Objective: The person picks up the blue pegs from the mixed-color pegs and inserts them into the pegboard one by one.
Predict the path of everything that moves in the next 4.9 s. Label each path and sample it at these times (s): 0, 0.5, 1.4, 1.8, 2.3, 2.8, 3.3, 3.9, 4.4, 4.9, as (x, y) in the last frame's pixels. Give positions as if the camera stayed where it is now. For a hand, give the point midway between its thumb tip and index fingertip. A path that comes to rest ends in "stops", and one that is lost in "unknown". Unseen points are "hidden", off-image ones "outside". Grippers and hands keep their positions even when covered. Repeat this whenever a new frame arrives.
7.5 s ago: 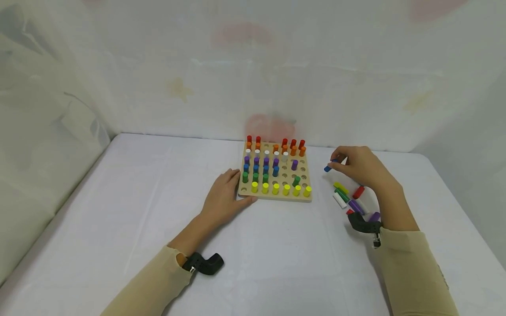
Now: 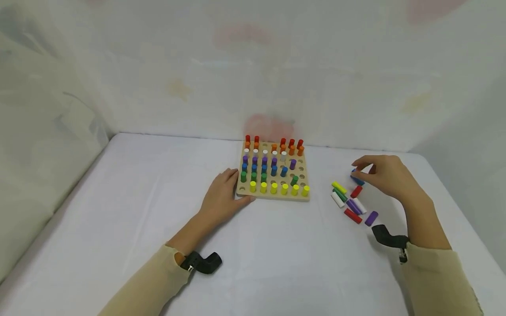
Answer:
blue peg: (355, 171) (355, 173) (352, 176) (351, 173) (352, 170) (352, 173) (348, 175) (334, 175) (323, 166) hidden
right hand: (349, 173) (350, 178) (346, 179) (343, 174) (344, 174) (343, 176) (342, 175) (329, 176) (316, 167) unknown

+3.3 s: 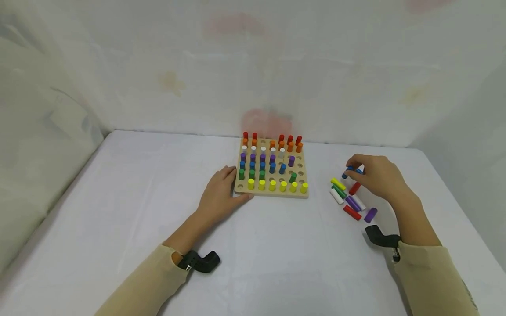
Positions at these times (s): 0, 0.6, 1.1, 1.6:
blue peg: (347, 172) (334, 172) (322, 163) hidden
right hand: (342, 172) (329, 173) (315, 164) unknown

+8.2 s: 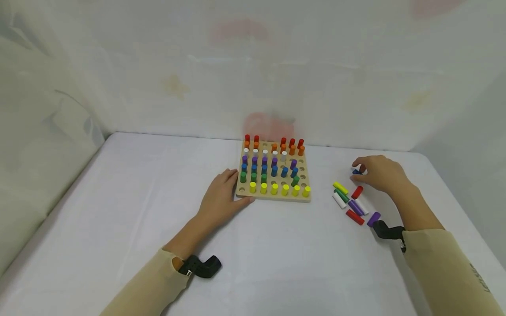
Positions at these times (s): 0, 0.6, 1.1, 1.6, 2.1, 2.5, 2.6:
blue peg: (357, 172) (354, 171) (349, 155) (335, 156) (320, 156) (316, 160) hidden
right hand: (349, 176) (347, 174) (341, 158) (326, 156) (313, 155) (308, 159) unknown

